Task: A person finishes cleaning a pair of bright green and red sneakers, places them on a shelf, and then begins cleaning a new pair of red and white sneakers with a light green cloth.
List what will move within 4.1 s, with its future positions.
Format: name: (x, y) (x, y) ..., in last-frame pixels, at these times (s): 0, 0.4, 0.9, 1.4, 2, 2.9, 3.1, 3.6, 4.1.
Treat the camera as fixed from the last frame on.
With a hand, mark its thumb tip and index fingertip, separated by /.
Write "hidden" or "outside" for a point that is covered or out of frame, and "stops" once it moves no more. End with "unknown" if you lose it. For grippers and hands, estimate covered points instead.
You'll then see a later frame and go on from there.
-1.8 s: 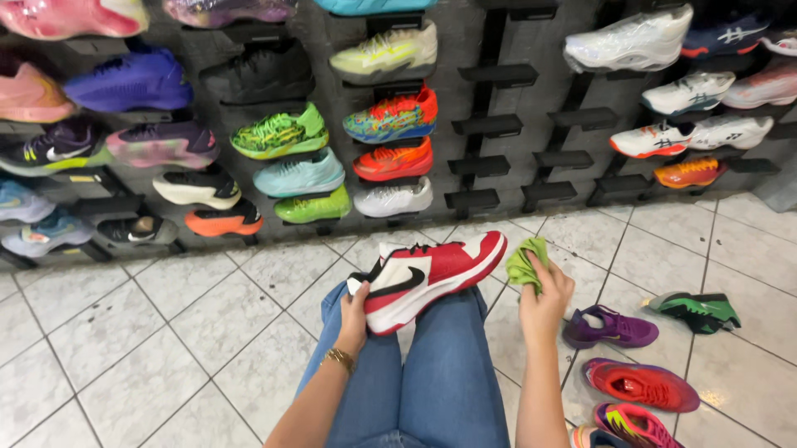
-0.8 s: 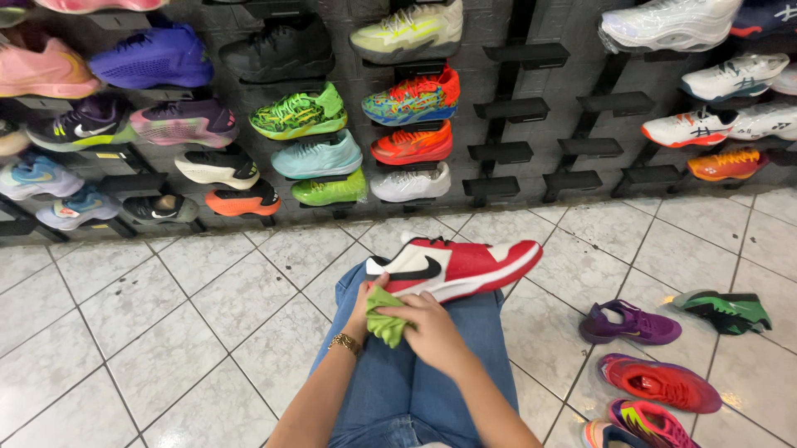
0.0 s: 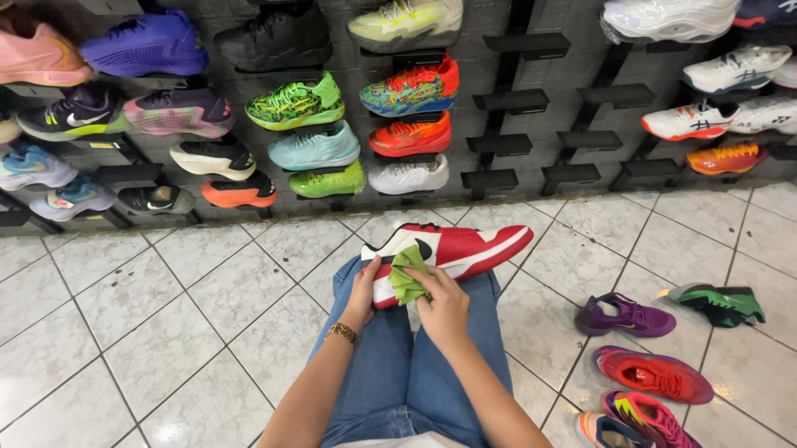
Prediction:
red and white sneaker: (446, 255) (447, 257) (447, 255) (448, 258) (428, 272) (432, 273) (431, 271) (457, 271) (481, 276)
light green cloth: (408, 274) (431, 272) (419, 284) (430, 278) (516, 244) (497, 249) (487, 250) (466, 283) (418, 311)
left hand: (390, 258)/(392, 268) (394, 257)/(395, 266) (396, 258)/(396, 266) (397, 263)/(395, 271) (469, 322)/(472, 252) (384, 311)/(375, 269) (394, 309)/(390, 262) (420, 319)/(426, 273) (417, 322)/(420, 301)
right hand: (421, 298)/(409, 273) (451, 288)/(446, 263) (444, 307)/(432, 274) (447, 285)/(436, 264) (504, 255)/(502, 250) (506, 271)/(517, 246) (497, 274)/(507, 248) (472, 302)/(461, 269) (427, 317)/(406, 302)

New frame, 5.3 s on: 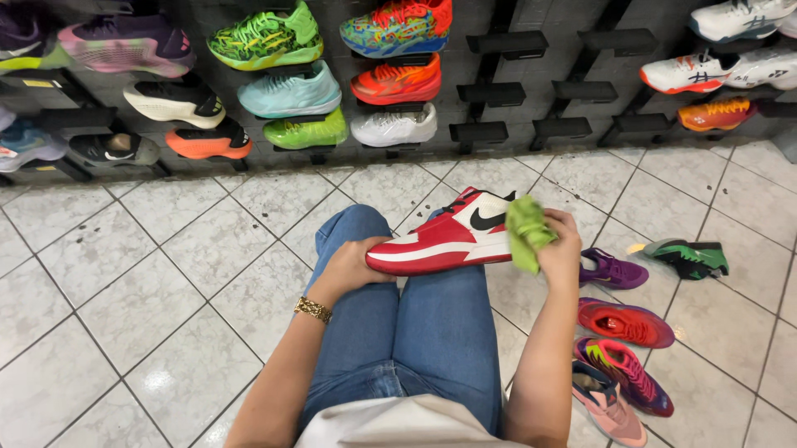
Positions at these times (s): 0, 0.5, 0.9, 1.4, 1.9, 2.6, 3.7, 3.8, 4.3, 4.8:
light green cloth: (527, 231) (499, 282) (560, 221) (558, 214) (490, 236) (453, 249) (402, 216) (381, 228) (403, 280) (482, 272)
left hand: (399, 289)/(396, 247) (398, 292)/(395, 245) (403, 273)/(393, 237) (402, 278)/(382, 234) (396, 266)/(379, 233) (405, 290)/(384, 229) (408, 295)/(385, 226) (407, 294)/(387, 233) (405, 286)/(388, 236) (389, 248)/(386, 234)
right hand: (516, 234)/(532, 222) (500, 245)/(504, 246) (549, 222)/(559, 216) (560, 218)/(572, 207) (488, 254)/(497, 228) (461, 275)/(473, 248) (418, 239)/(416, 210) (405, 250)/(399, 220) (436, 287)/(405, 276) (504, 285)/(487, 268)

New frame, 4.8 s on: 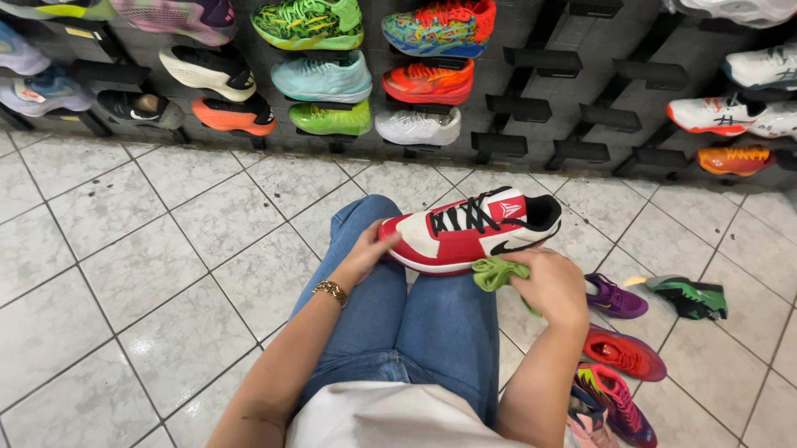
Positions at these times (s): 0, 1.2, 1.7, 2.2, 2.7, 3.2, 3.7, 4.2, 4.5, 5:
red and white sneaker: (471, 231) (476, 238) (480, 244) (477, 249) (472, 237) (476, 232) (475, 222) (477, 250) (487, 252) (474, 247)
light green cloth: (498, 273) (481, 244) (538, 243) (552, 240) (529, 267) (595, 226) (484, 243) (529, 221) (449, 227) (533, 226)
left hand: (411, 235)/(407, 223) (421, 272)/(429, 225) (418, 277)/(425, 236) (408, 275)/(412, 235) (415, 221)/(405, 234) (420, 279)/(409, 204) (425, 285)/(407, 218) (429, 286)/(435, 260) (443, 293)/(431, 242) (434, 276)/(422, 245)
right hand: (519, 289)/(504, 270) (483, 259)/(490, 234) (536, 249)/(547, 240) (547, 247)/(555, 229) (534, 235)/(528, 236) (595, 226)/(620, 222) (490, 254)/(494, 229) (537, 224)/(545, 221) (436, 251)/(456, 228) (520, 248)/(532, 229)

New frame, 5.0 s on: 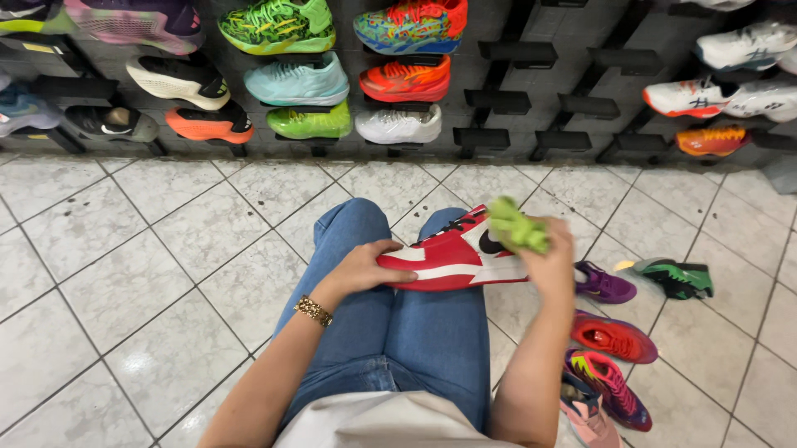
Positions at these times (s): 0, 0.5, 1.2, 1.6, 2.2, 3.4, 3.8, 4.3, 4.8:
red and white sneaker: (458, 253) (460, 249) (471, 240) (465, 225) (450, 224) (445, 229) (449, 236) (467, 206) (537, 19)
light green cloth: (517, 227) (554, 255) (541, 217) (430, 276) (510, 232) (530, 225) (540, 240) (556, 235) (639, 67)
left hand: (419, 286)/(407, 252) (417, 286)/(406, 261) (434, 301)/(410, 220) (429, 289)/(390, 223) (420, 283)/(395, 244) (397, 276)/(391, 242) (389, 274)/(393, 232) (405, 203)/(397, 169) (462, 24)/outside
right hand: (506, 250)/(516, 230) (539, 264)/(549, 245) (531, 234)/(546, 219) (445, 287)/(433, 269) (506, 238)/(515, 227) (529, 226)/(542, 228) (527, 235)/(534, 228) (537, 232)/(550, 221) (613, 67)/(639, 52)

